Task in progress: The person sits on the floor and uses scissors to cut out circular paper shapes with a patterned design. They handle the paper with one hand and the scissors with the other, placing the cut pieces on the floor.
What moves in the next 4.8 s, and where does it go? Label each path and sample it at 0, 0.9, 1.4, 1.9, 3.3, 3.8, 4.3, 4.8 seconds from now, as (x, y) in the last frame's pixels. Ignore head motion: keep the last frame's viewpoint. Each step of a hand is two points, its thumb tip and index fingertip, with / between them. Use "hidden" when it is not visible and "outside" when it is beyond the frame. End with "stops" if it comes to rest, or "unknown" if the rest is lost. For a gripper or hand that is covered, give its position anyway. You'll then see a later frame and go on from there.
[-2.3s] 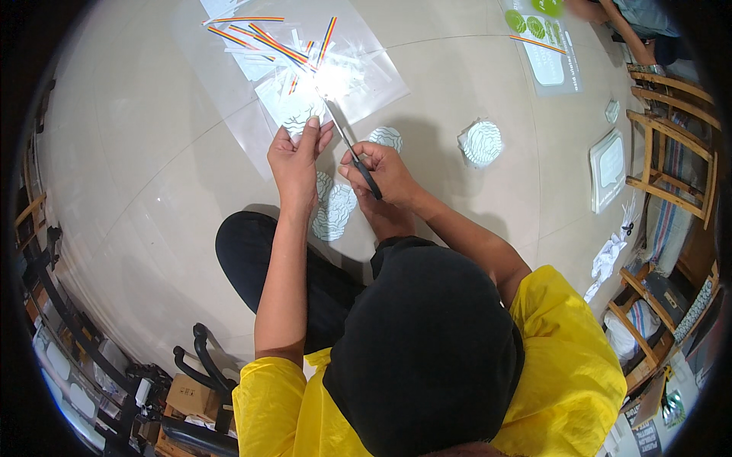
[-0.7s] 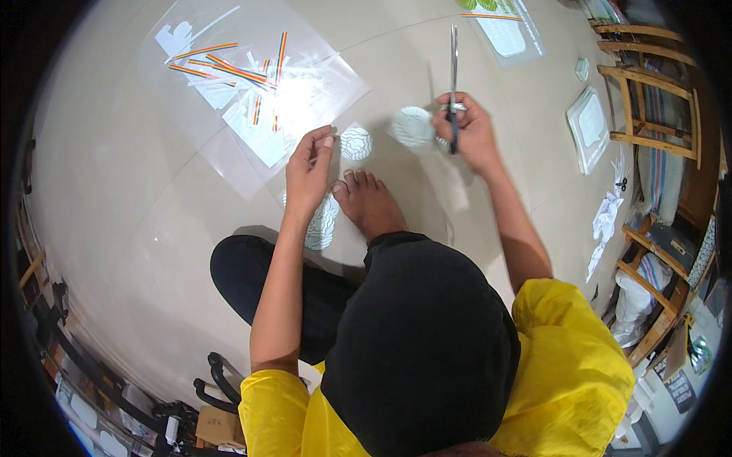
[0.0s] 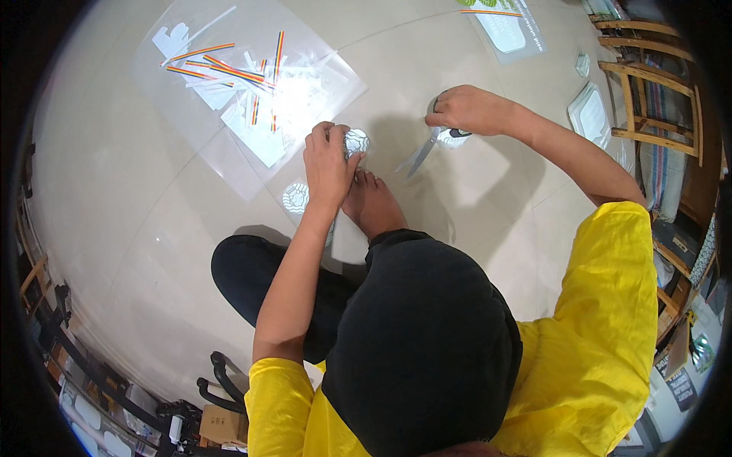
black-handled scissors: (433, 137) (359, 88) (357, 76) (370, 80) (348, 155) (351, 150) (355, 148) (348, 140)
round patterned paper cutout: (452, 137) (449, 121) stops
round patterned paper cutout: (355, 142) (323, 130) (301, 121) (299, 119) (290, 117) (297, 118) (306, 121) (304, 123)
left hand: (360, 155)/(346, 129) (318, 129)/(317, 123) (305, 122)/(308, 115) (302, 121)/(305, 115) (295, 118)/(297, 113) (306, 121)/(304, 114) (315, 123)/(316, 118) (313, 127)/(314, 119)
right hand: (450, 121)/(440, 119) (343, 113)/(346, 91) (333, 98)/(338, 82) (345, 103)/(350, 87) (342, 176)/(342, 168) (343, 173)/(343, 165) (346, 170)/(347, 163) (339, 163)/(341, 154)

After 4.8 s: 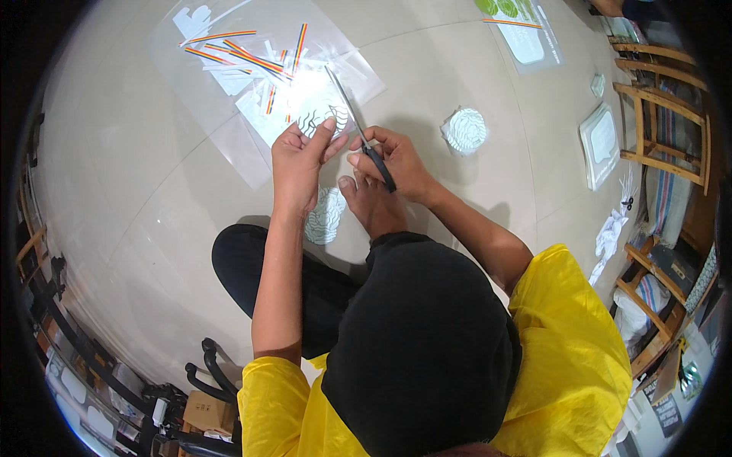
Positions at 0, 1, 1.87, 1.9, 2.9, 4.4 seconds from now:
black-handled scissors: (363, 138) (363, 103) (353, 157) (353, 156) (353, 154) (393, 106)
round patterned paper cutout: (321, 117) (311, 118) (293, 113) (293, 113) (301, 113) (343, 113)
left hand: (329, 122)/(330, 114) (317, 118)/(316, 111) (304, 111)/(301, 105) (306, 111)/(301, 105) (309, 112)/(306, 105) (324, 117)/(341, 114)
right hand: (351, 160)/(354, 151) (336, 128)/(348, 106) (345, 180)/(346, 168) (345, 180)/(346, 168) (344, 176)/(347, 168) (367, 123)/(377, 103)

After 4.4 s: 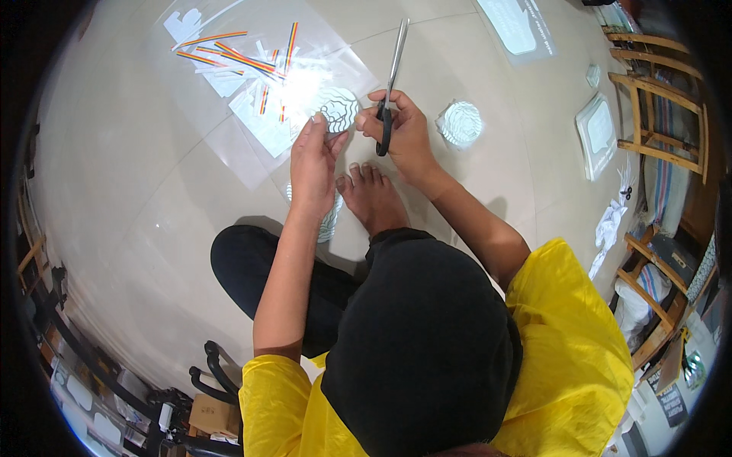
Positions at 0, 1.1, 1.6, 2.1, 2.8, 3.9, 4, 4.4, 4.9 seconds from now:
black-handled scissors: (388, 101) (479, 87) (438, 106) (360, 114) (368, 74) (364, 156) stops
round patterned paper cutout: (336, 110) (461, 121) stops
sheet with two patterned circles: (291, 192) (312, 184) (319, 183) (315, 145) (324, 117) (322, 103) stops
left hand: (318, 115)/(335, 111) (312, 199)/(313, 165) (303, 195)/(303, 176) (310, 148)/(297, 127) (300, 129)/(312, 114) (290, 116)/(307, 92) stops
right hand: (362, 119)/(372, 98) (478, 106)/(482, 87) (433, 128)/(437, 105) (335, 142)/(344, 119) (350, 94)/(357, 70) (358, 184)/(358, 174) stops

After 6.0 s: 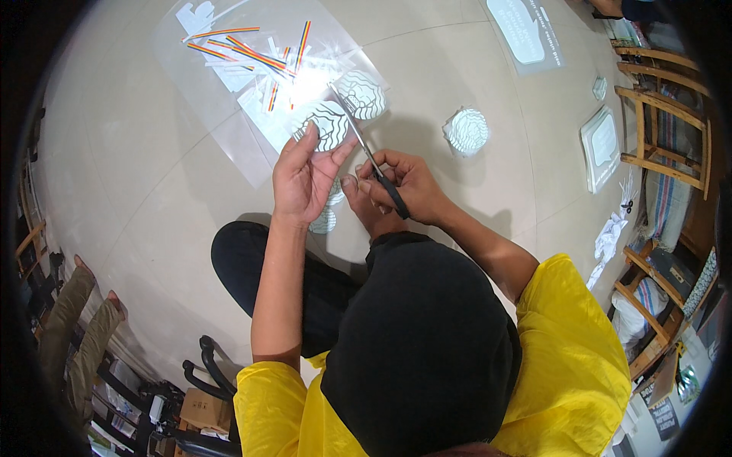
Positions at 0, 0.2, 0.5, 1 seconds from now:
sheet with two patterned circles: (341, 111) (347, 113) (352, 116) (356, 129)
left hand: (305, 125)/(328, 105) (306, 126)/(328, 105) (312, 129)/(333, 110) (323, 137)/(343, 126)

